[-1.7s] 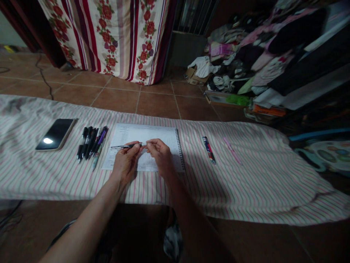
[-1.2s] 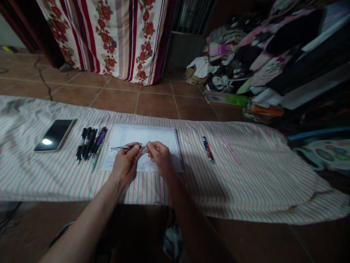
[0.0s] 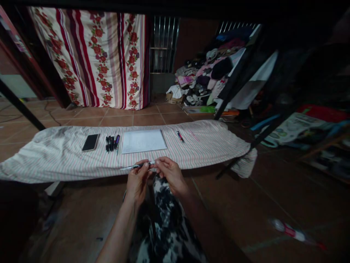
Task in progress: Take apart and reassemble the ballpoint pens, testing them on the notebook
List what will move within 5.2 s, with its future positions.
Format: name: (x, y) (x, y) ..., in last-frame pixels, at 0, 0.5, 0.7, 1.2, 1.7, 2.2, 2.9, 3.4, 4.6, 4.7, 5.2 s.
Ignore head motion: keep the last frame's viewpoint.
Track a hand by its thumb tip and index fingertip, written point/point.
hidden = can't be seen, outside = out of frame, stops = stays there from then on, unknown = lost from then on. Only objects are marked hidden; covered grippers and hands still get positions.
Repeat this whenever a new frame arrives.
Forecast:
black and clear ballpoint pen: (136, 167) (127, 186) (127, 191) (125, 195) (127, 191) (131, 191) (130, 190) (127, 196) (135, 194) (133, 192) (129, 190)
left hand: (150, 164)/(146, 161) (149, 182)/(144, 176) (148, 186)/(143, 180) (147, 192)/(143, 186) (146, 188)/(142, 184) (149, 186)/(145, 183) (148, 188)/(145, 185) (148, 193)/(144, 188) (158, 191)/(152, 186) (155, 188)/(149, 183) (148, 184)/(144, 181)
right hand: (155, 160)/(155, 162) (152, 179)/(151, 175) (153, 182)/(151, 184) (149, 186)/(151, 191) (151, 184)/(150, 188) (154, 185)/(152, 180) (152, 185)/(151, 184) (151, 188)/(151, 194) (159, 186)/(158, 191) (157, 183)/(157, 189) (152, 182)/(150, 182)

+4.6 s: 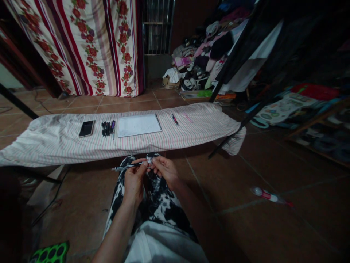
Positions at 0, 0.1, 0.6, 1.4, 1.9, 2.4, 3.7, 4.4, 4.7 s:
black and clear ballpoint pen: (130, 166) (128, 164) (125, 163) (126, 164) (124, 162) (126, 148) (131, 122) stops
left hand: (150, 162)/(146, 160) (148, 160)/(143, 157) (142, 158)/(139, 157) (142, 159)/(140, 158) (141, 157)/(138, 157) (140, 144)/(137, 144) (137, 121)/(136, 120) stops
right hand: (152, 158)/(152, 164) (150, 156)/(151, 162) (145, 156)/(145, 157) (146, 158)/(144, 157) (144, 154)/(144, 156) (143, 141)/(144, 144) (142, 118)/(143, 121) (146, 119)/(146, 121) (147, 120)/(147, 121)

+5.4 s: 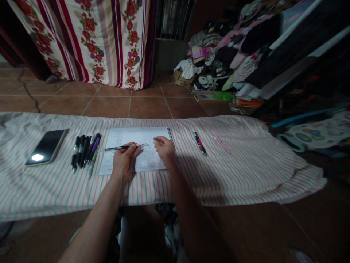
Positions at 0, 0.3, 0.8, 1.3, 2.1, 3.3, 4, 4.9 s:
black and clear ballpoint pen: (121, 148) (121, 148) (122, 149) (122, 149) (121, 149) (118, 148) (106, 149) (116, 148)
left hand: (136, 145)/(134, 145) (135, 145)/(134, 145) (136, 146)/(136, 146) (137, 146)/(136, 146) (135, 146)/(134, 146) (132, 145)/(130, 145) (124, 145)/(123, 145) (126, 146)/(126, 145)

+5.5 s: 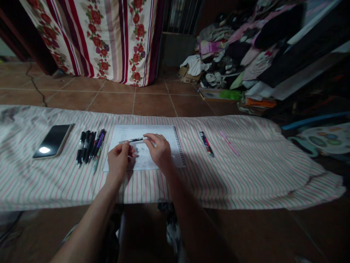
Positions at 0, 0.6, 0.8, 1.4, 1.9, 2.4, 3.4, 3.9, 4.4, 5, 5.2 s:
left hand: (130, 141)/(132, 147) (131, 146)/(129, 141) stops
right hand: (145, 140)/(142, 137) (142, 146)/(140, 144) (139, 151)/(139, 149) (165, 140)/(163, 140) (163, 142)/(162, 142) (164, 142)/(161, 141) (166, 139)/(163, 137) (163, 139)/(161, 136) (144, 145)/(144, 143) (142, 144)/(142, 146) (148, 141)/(148, 142)

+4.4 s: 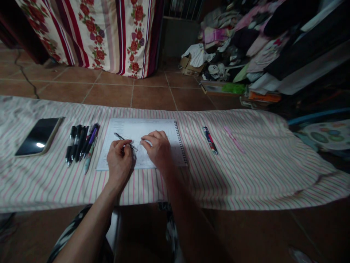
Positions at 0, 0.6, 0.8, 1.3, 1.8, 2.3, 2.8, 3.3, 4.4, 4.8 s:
thin white ink refill: hidden (136, 141) (139, 136) (146, 133) (141, 135) (143, 136) (146, 132) (161, 127) (153, 128) (153, 130)
left hand: (127, 145)/(132, 142) (127, 145)/(132, 142) (127, 145)/(132, 143) (128, 143)/(129, 138) (126, 141)/(130, 128) (131, 140)/(134, 136) (140, 138)/(142, 135) (123, 144)/(130, 138) (123, 143)/(127, 140) (127, 144)/(130, 140)
right hand: (141, 141)/(141, 139) (140, 141)/(140, 142) (146, 137)/(146, 138) (152, 133)/(150, 135) (149, 134)/(147, 136) (144, 136)/(144, 133) (145, 132)/(145, 133) (165, 124)/(162, 128) (159, 124)/(156, 129) (159, 125)/(156, 129)

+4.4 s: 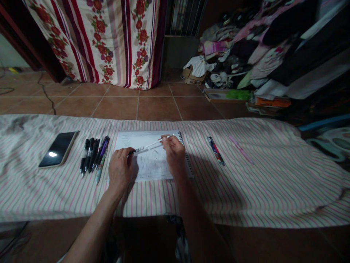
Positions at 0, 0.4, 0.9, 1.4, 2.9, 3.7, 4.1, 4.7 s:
black and clear ballpoint pen: (133, 153) (136, 154) (143, 152) (143, 152) (134, 148) (134, 151) (138, 152) (141, 153)
small silver pen tip: (156, 152) (156, 152) (156, 152) (156, 152) (156, 152) (157, 146) (157, 143) (157, 142)
left hand: (131, 155)/(134, 152) (134, 156)/(137, 152) (138, 156)/(142, 152) (140, 156)/(143, 152) (135, 153)/(135, 148) (139, 154)/(137, 153) (142, 155)/(140, 154) (143, 156)/(142, 156)
right hand: (164, 137)/(161, 141) (163, 138)/(161, 142) (157, 141)/(155, 140) (157, 142)/(151, 143) (169, 145)/(167, 144) (156, 150)/(157, 152) (157, 144)/(158, 145) (158, 145)/(157, 143)

